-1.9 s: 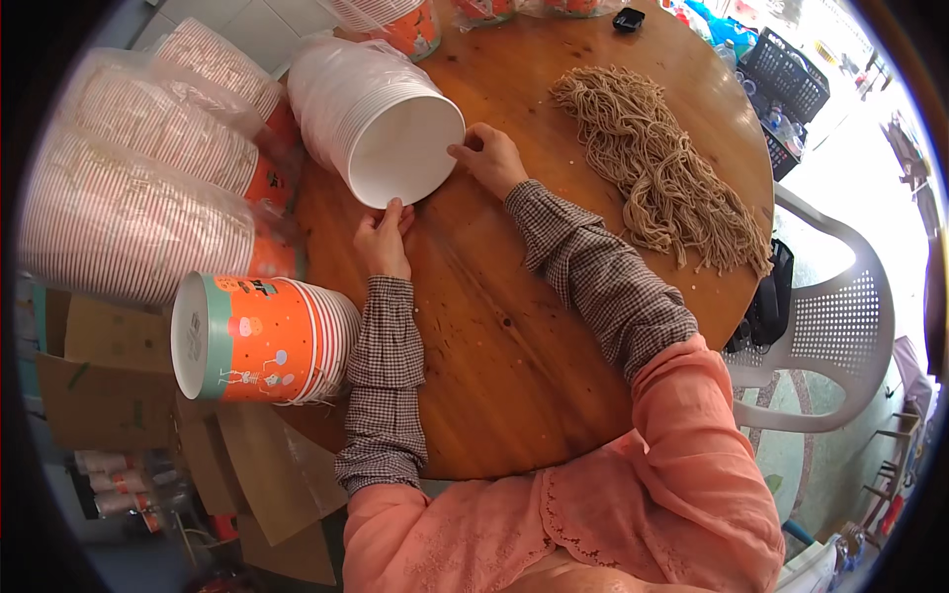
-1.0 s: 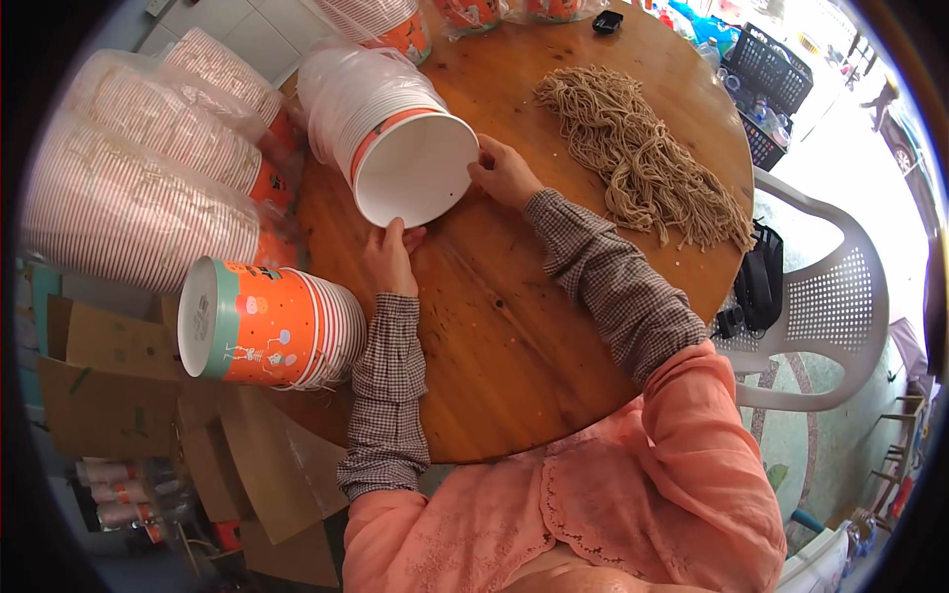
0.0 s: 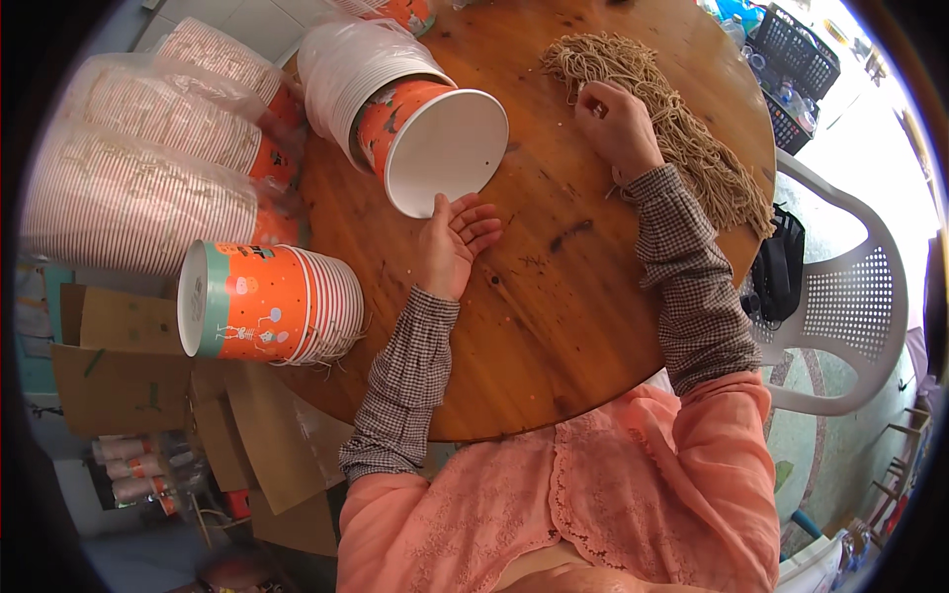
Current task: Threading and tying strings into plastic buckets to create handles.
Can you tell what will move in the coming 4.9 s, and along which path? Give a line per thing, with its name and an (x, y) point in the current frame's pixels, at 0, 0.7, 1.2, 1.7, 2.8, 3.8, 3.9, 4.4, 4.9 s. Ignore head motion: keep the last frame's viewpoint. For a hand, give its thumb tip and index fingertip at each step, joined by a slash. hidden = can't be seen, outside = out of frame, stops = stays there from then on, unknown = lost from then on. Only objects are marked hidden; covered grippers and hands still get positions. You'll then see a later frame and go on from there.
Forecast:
orange trick-or-treat bucket: (430, 147) (430, 147) (430, 147) (430, 147) (430, 147) (411, 158) (390, 157) (399, 158) (410, 157)
piece of brown twine: hidden (521, 165) (505, 185) (490, 206) (491, 214) (579, 166) (573, 170) (550, 176) (554, 173)
left hand: (449, 194)/(480, 196) (493, 203)/(517, 212) (500, 214)/(518, 228) (450, 202)/(477, 217) (485, 214)/(483, 225) (486, 212)/(466, 185) (473, 210)/(450, 190) (462, 209)/(441, 195) (472, 217)/(458, 200)
right hand: (584, 109)/(584, 107) (545, 136)/(542, 141) (507, 193)/(504, 187) (505, 200)/(508, 204) (502, 217)/(505, 216) (507, 141)/(503, 145) (484, 169)/(479, 174) (473, 207)/(474, 207) (475, 205)/(475, 205)

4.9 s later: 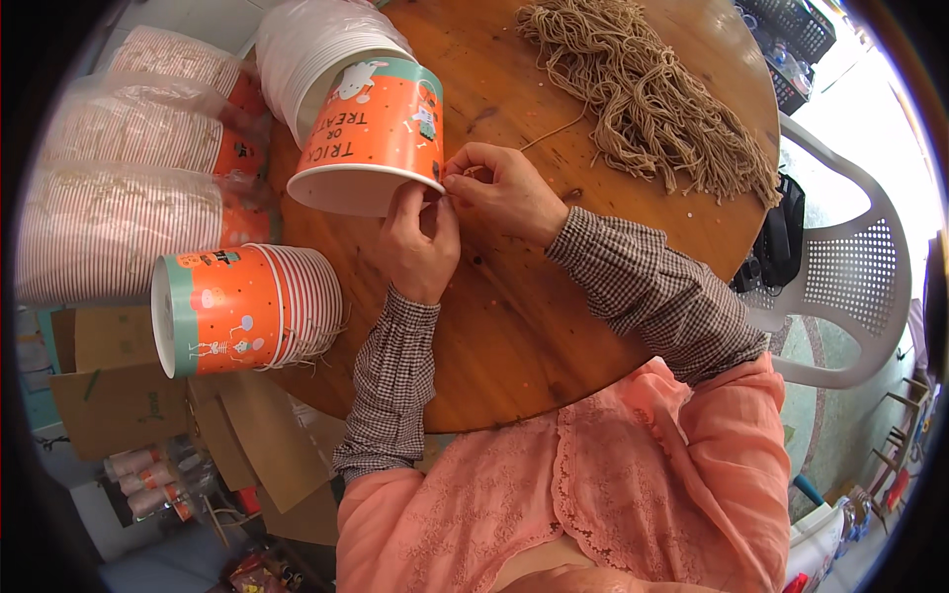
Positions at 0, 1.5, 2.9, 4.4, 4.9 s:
orange trick-or-treat bucket: (374, 135) (378, 136) (387, 148) (383, 151) (379, 153)
piece of brown twine: (537, 139) (481, 155) stops
left hand: (448, 194)/(431, 176) (448, 147)/(448, 137) (467, 155)/(474, 153) (469, 157)/(479, 155) (478, 159)/(476, 157)
right hand: (450, 181)/(451, 180) (506, 169)/(502, 166) (490, 157)/(496, 147) stops

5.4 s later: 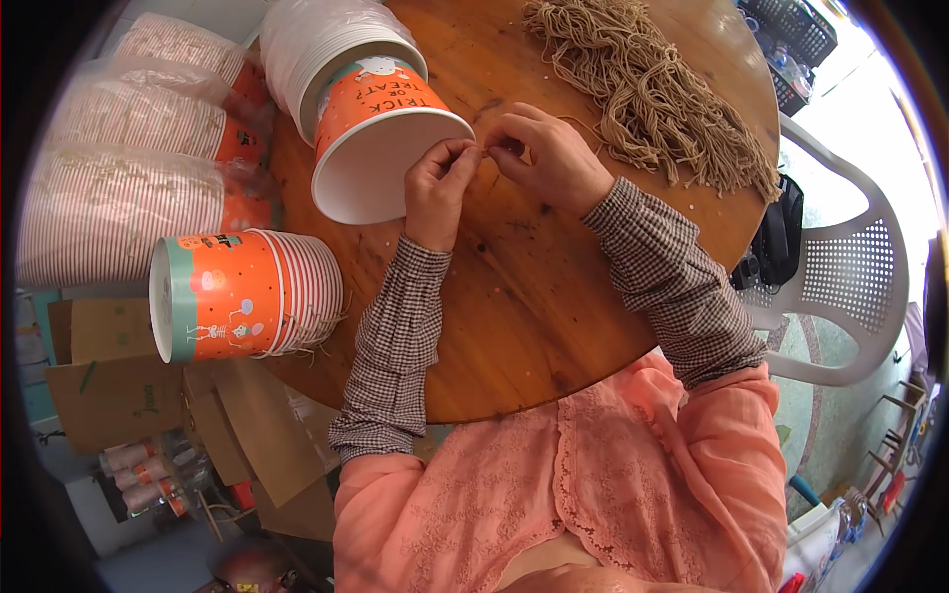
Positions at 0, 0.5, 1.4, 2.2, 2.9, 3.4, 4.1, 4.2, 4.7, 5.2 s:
orange trick-or-treat bucket: (385, 138) (393, 140) (395, 142) (399, 142) (400, 122) (504, 108) (436, 97) (437, 98) (443, 100) (445, 100)
piece of brown twine: (483, 147) (480, 148) (512, 156) (496, 176) (483, 243) (491, 223) (438, 200) (451, 196) (465, 211) (461, 200)
left hand: (474, 149)/(479, 148) (464, 143)/(474, 143) (476, 149)/(474, 148) (485, 172)/(500, 169) (482, 159)/(491, 165) (454, 190)/(447, 195) (419, 187)/(419, 184) (442, 194)/(446, 187) (449, 196)/(451, 195) (443, 197)/(446, 194)
right hand: (501, 153)/(501, 144) (495, 152)/(489, 138) (517, 130)/(528, 126) (506, 170)/(511, 169) (490, 325)/(457, 320) (540, 246)/(508, 243) (471, 183)/(465, 181) (469, 204)/(463, 196) (488, 215)/(482, 208) (477, 195)/(477, 188)

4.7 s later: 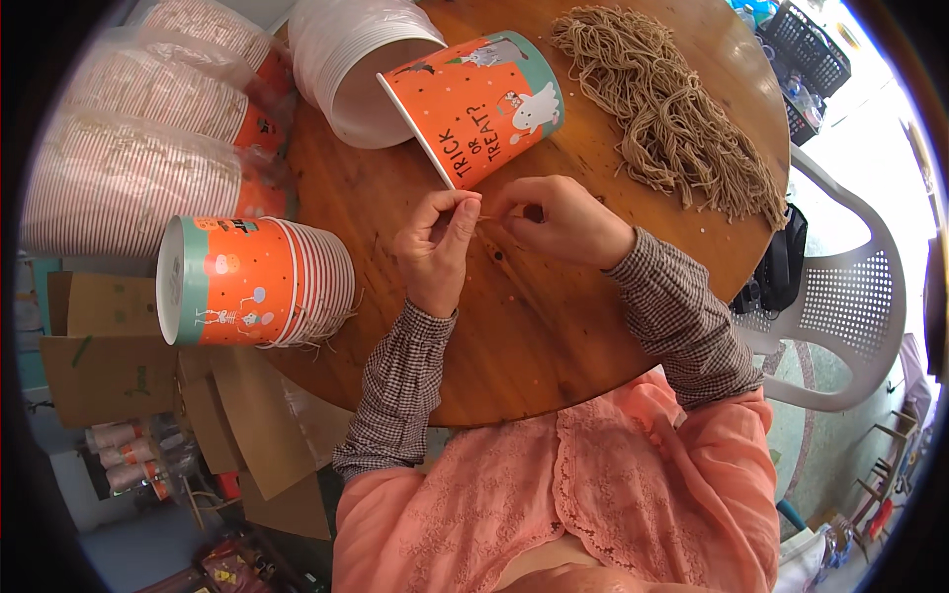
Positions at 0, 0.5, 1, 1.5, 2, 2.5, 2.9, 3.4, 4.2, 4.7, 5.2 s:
orange trick-or-treat bucket: (476, 107) (479, 107) (480, 111) (481, 112) (477, 108) (477, 107) (475, 105) (498, 107) (480, 104) (482, 105) (490, 106)
piece of brown twine: (486, 218) (483, 207) (478, 209) (479, 214) (479, 214) (472, 206) (496, 202) (516, 172) (497, 173) (498, 176) (416, 147)
left hand: (472, 202)/(474, 201) (466, 202)/(469, 200) (446, 198)/(467, 214) (472, 202)/(470, 220) (476, 205)/(472, 206) (401, 187)/(401, 176) (482, 187)/(470, 174) (482, 207)/(497, 183) (484, 189)/(475, 153) (493, 192)/(481, 151) (501, 197)/(498, 177)
right hand: (509, 223)/(503, 216) (500, 204)/(500, 197) (497, 211)/(502, 218) (490, 218)/(497, 218) (491, 215)/(498, 212) (524, 167)/(527, 173) (526, 172)/(527, 167) (533, 174)/(535, 163) (515, 182)/(521, 175) stops

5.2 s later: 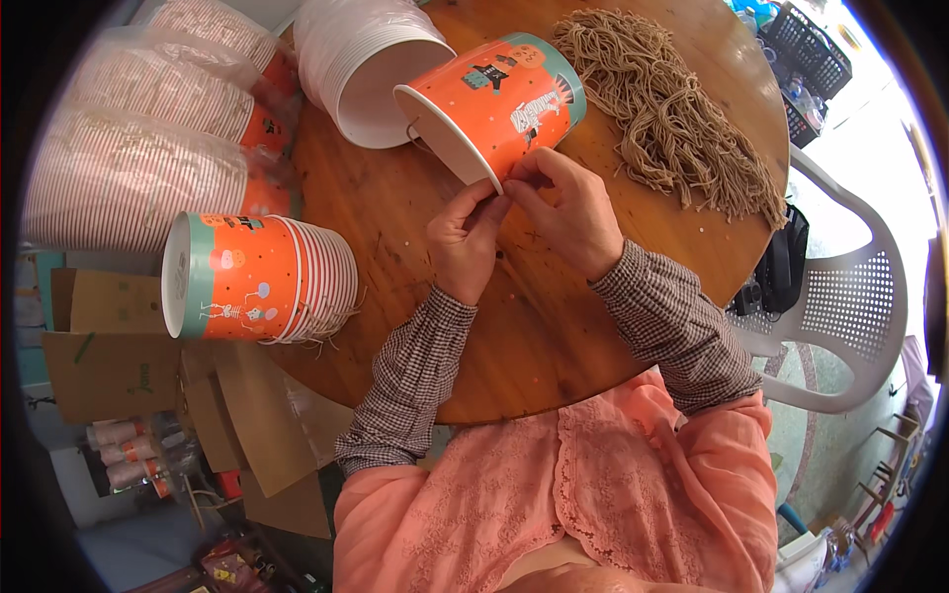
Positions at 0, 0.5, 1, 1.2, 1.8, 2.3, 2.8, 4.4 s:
orange trick-or-treat bucket: (492, 107) (500, 101) (516, 110) (509, 110) (507, 116) (498, 114) (493, 121) (529, 102)
piece of brown twine: (420, 147) (416, 112) (492, 180) (490, 175) (484, 190) (483, 174) (482, 157) (548, 112)
left hand: (503, 197)/(500, 177) (499, 194)/(498, 184) (495, 196)/(501, 190) (481, 190)/(486, 186) (493, 202)/(490, 198) (483, 204)/(477, 191) (501, 205)/(500, 202) (513, 209)/(507, 194)
right hand: (517, 188)/(522, 176) (508, 213)/(503, 196) (518, 226)/(495, 189) (516, 224)/(494, 186) (518, 237)/(507, 198) (485, 224)/(459, 200) (524, 218)/(520, 199) (539, 190)/(534, 185)

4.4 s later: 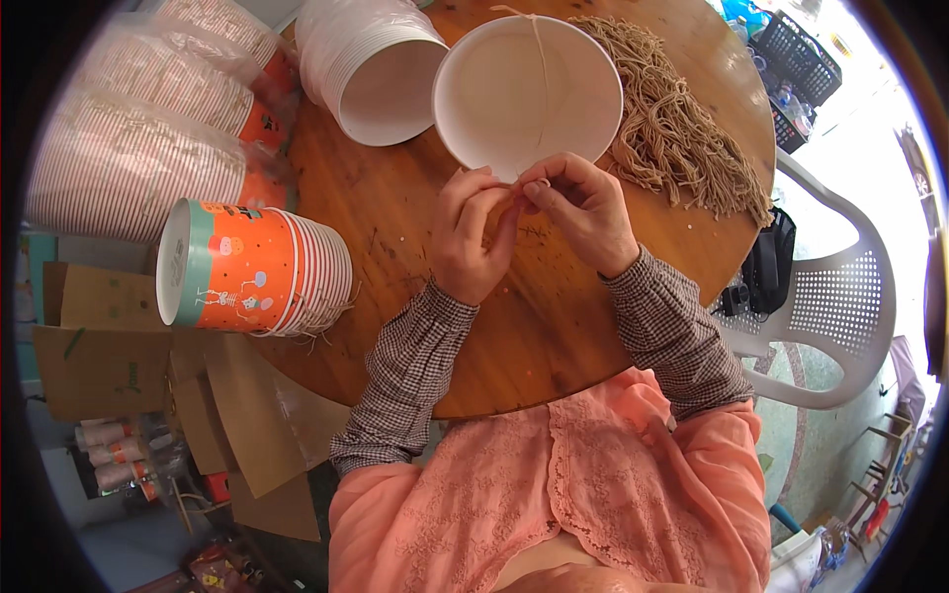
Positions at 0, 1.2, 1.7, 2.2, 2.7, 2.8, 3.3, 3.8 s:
orange trick-or-treat bucket: (528, 99) (518, 108) (542, 121) (548, 122) (538, 120) stops
piece of brown twine: (544, 111) (521, 107) (532, 156) (538, 157) (538, 147) stops
left hand: (509, 204)/(504, 189) (508, 125)/(511, 125) (523, 143)/(530, 141) (525, 150)/(529, 147) (530, 150)/(533, 142) (525, 150)/(531, 139) (528, 155)/(535, 147) (529, 149)/(531, 152)
right hand: (534, 185)/(529, 180) (554, 115)/(550, 101) (539, 125)/(537, 127) (543, 130)/(537, 134) (540, 125)/(531, 127) (541, 124)/(532, 126) (544, 120)/(536, 121) (534, 119)/(531, 119)

